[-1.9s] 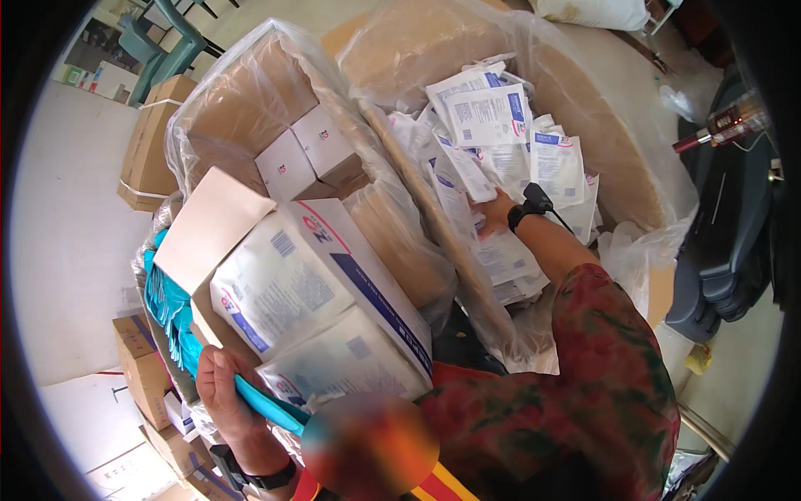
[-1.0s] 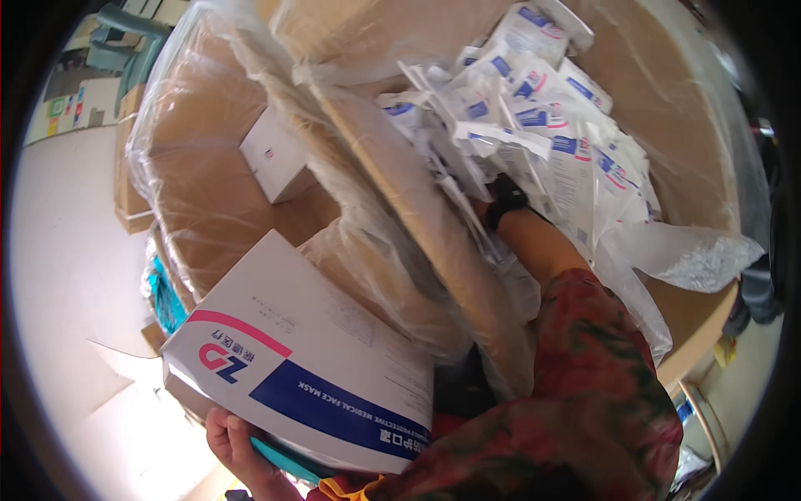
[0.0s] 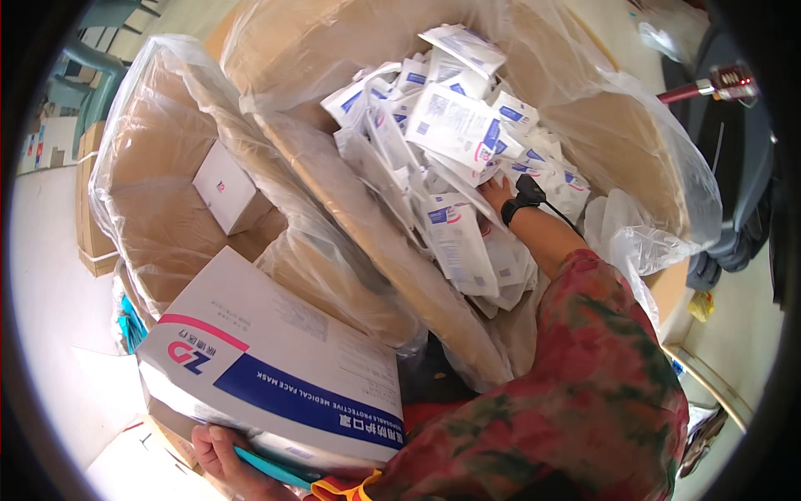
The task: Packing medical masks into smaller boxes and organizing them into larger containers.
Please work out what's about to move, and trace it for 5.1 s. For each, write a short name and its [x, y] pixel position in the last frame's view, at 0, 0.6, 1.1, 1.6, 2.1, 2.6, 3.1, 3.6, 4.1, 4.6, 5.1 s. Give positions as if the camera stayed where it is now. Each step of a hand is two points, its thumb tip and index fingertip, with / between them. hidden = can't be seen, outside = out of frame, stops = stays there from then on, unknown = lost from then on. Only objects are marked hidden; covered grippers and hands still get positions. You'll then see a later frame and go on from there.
stack of teal masks: [272, 468] [285, 468] [289, 468] [295, 484] [303, 480] [313, 486] outside outside outside outside outside
pile of empty mask wrappers: [457, 157] [447, 154] [466, 271] stops
clear plastic carton liner: [638, 138] [638, 138] [616, 121] [638, 169] [680, 171] [659, 428] stops
white mask packet: [306, 449] [306, 449] [306, 449] [306, 449] [306, 449] [306, 449] [306, 449] [306, 449] [306, 449] [312, 452] [319, 461]
left hand: [203, 429]/[223, 444] [216, 423]/[230, 440] [211, 432]/[228, 442] [215, 455]/[233, 462] [228, 448]/[243, 457] [234, 458]/[251, 467] [187, 483]/[210, 487] outside outside outside outside
right hand: [471, 204]/[466, 182] [470, 200]/[462, 175] [604, 138]/[604, 93] [659, 143]/[670, 127] [713, 175]/[718, 172] [623, 292]/[624, 272] [693, 270]/[699, 256] outside outside [291, 448]/[250, 432] [289, 453]/[260, 447]

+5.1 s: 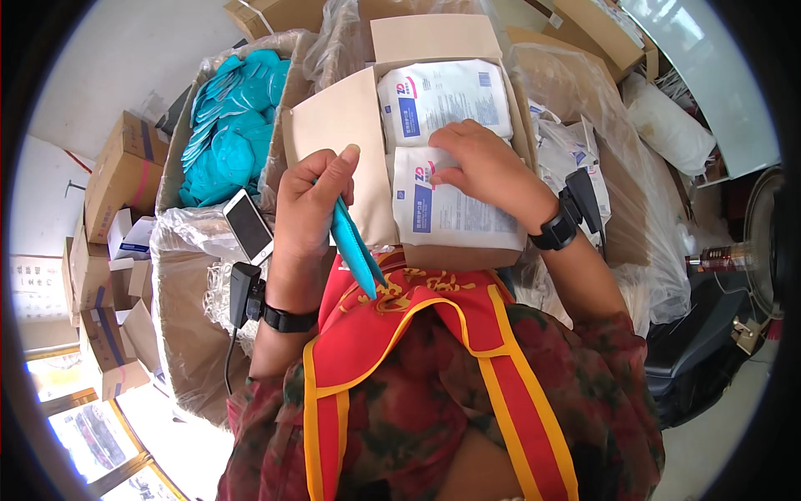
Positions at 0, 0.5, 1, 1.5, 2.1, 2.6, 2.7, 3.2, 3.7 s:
stack of teal masks: [355, 248] [378, 252] [406, 246] [402, 241] [357, 235] [375, 287] [374, 291] [370, 264] [359, 228]
white mask packet: [453, 200] [451, 207] [465, 212] [451, 210] [476, 186] [454, 250] [448, 247] [489, 214] [608, 234]
pair of teal folded masks: hidden hidden hidden hidden hidden hidden hidden [442, 176] [443, 133]
left hand: [348, 151]/[339, 189] [406, 176]/[405, 177] [434, 166]/[429, 167] [412, 137]/[405, 154] [395, 163]/[395, 137] [427, 229]/[453, 199] [426, 233]/[446, 201] [407, 201]/[409, 186] [392, 153]/[386, 140]
right hand: [442, 177]/[440, 151] [462, 176]/[456, 160] [448, 184]/[465, 172] [449, 207]/[451, 202] [500, 167]/[497, 165] [460, 208]/[465, 202] [449, 214]/[453, 205] [564, 224]/[574, 225] [648, 215]/[655, 198]

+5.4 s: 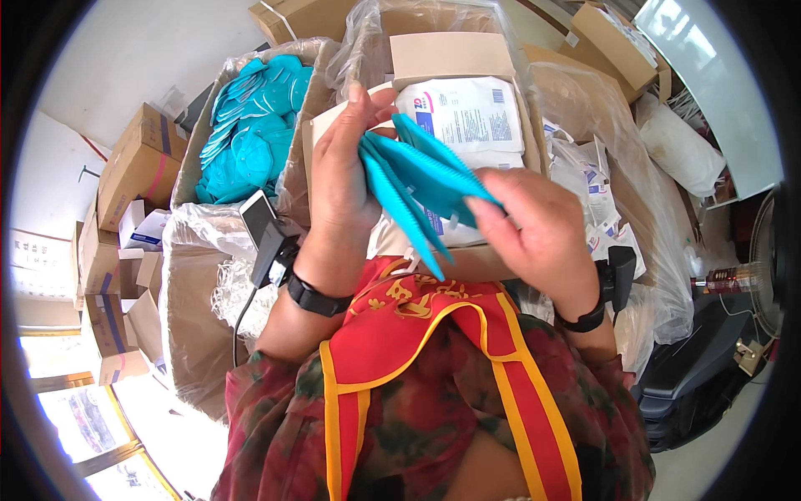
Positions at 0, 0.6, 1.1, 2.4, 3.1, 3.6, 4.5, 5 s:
stack of teal masks: [398, 207] [315, 238] [305, 241] [418, 251] [379, 208] [395, 271] [363, 235] [405, 241]
white mask packet: [482, 169] [482, 169] [471, 208] [493, 216] [540, 178] [520, 224] [631, 209] hidden
teal folded mask: hidden hidden hidden hidden [525, 175] [492, 165] [424, 147] [485, 176]
teal folded mask: hidden hidden hidden hidden hidden hidden [472, 120] [527, 159]
left hand: [347, 88]/[388, 100] [267, 120]/[275, 161] [273, 138]/[274, 169] [451, 179]/[445, 186] [396, 123]/[391, 138] [451, 223]/[472, 188] [392, 155]/[384, 141] [449, 175]/[444, 156]
right hand: [480, 203]/[483, 183] [455, 216]/[453, 190] [469, 184]/[479, 166] [470, 194]/[479, 186] [522, 255]/[532, 248] [513, 177]/[518, 170] [666, 232]/[664, 231] [605, 185]/[601, 164]

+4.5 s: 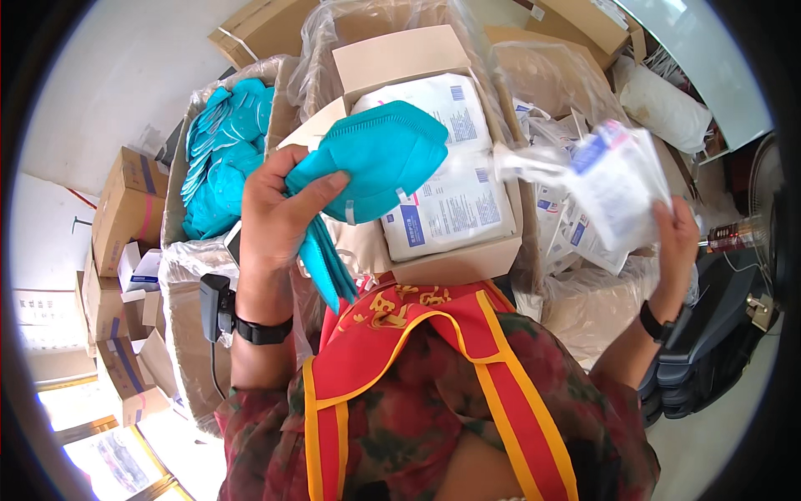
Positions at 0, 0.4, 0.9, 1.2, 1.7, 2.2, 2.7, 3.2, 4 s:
stack of teal masks: [325, 263] [367, 263] [335, 267] [366, 259] [367, 214] [362, 163] [393, 113] [398, 102] [230, 179]
teal folded mask: [373, 163] [441, 182] [410, 202] [437, 192] [415, 173] hidden hidden hidden hidden
teal folded mask: [419, 125] [485, 156] [522, 131] [442, 156] hidden hidden hidden hidden hidden
left hand: [341, 178]/[333, 165] [402, 188]/[395, 169] [370, 197]/[363, 178] [393, 175]/[380, 161] [295, 104]/[331, 101] [297, 84]/[319, 96] [396, 203]/[390, 105] [412, 153]/[402, 121] [205, 201]/[254, 216]
right hand: [657, 205]/[655, 204] [581, 166]/[575, 144] [556, 132]/[555, 128] [490, 183]/[488, 174] [443, 202]/[450, 179] [399, 221]/[388, 122] [464, 155]/[448, 26] [429, 196]/[406, 114] [430, 223]/[422, 222]

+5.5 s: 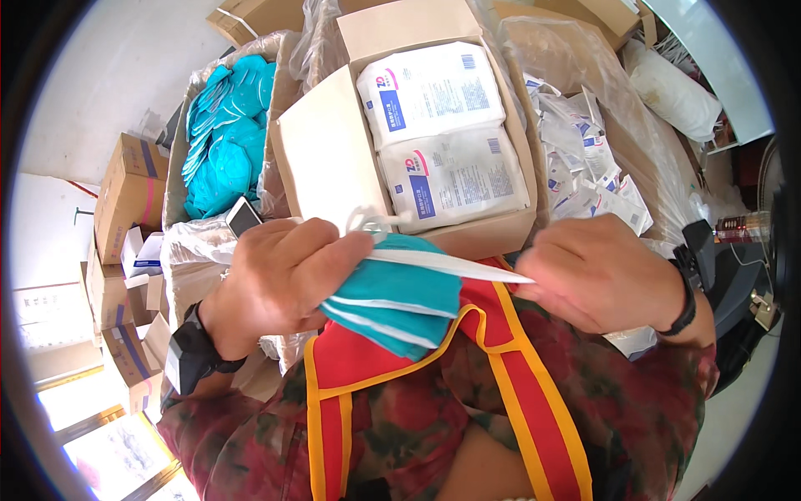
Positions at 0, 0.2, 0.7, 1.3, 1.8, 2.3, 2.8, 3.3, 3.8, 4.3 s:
stack of teal masks: [394, 294] [365, 298] [345, 250] [389, 257] [251, 205] [387, 258] [413, 273] [418, 262] [417, 257] [416, 255]
left hand: [355, 292]/[358, 241] [317, 288]/[320, 249] [307, 242]/[316, 199] [353, 253]/[369, 212] [224, 213]/[232, 183] [343, 259]/[373, 236] [368, 260]/[410, 253] [373, 252]/[410, 244] [370, 247]/[403, 237] [365, 249]/[393, 233]
right hand: [527, 295]/[550, 275] [565, 319]/[578, 303] [552, 200]/[549, 222] [444, 249]/[456, 227] [625, 239]/[632, 243] [469, 202]/[438, 163] [430, 208]/[418, 197] [430, 199]/[431, 221] [450, 214]/[450, 228] [456, 190]/[443, 196]

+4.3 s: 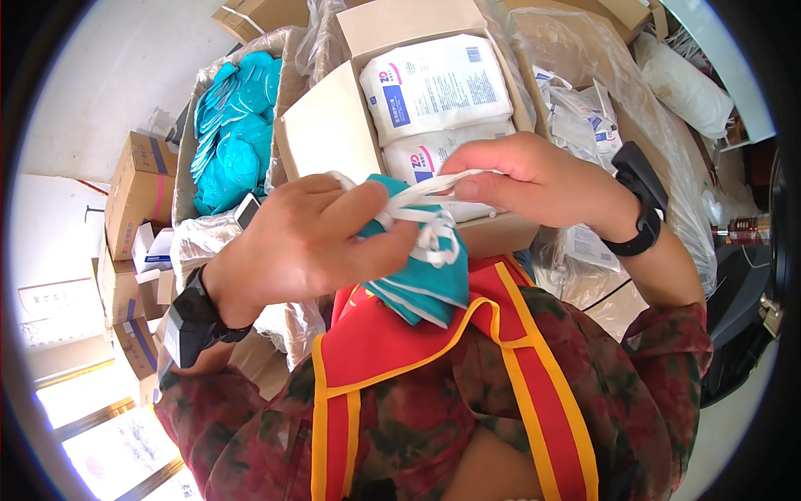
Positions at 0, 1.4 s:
stack of teal masks: [417, 254] [365, 248]
left hand: [366, 248]/[393, 232] [323, 235]/[329, 195]
right hand: [459, 188]/[447, 194] [549, 279]/[560, 296]

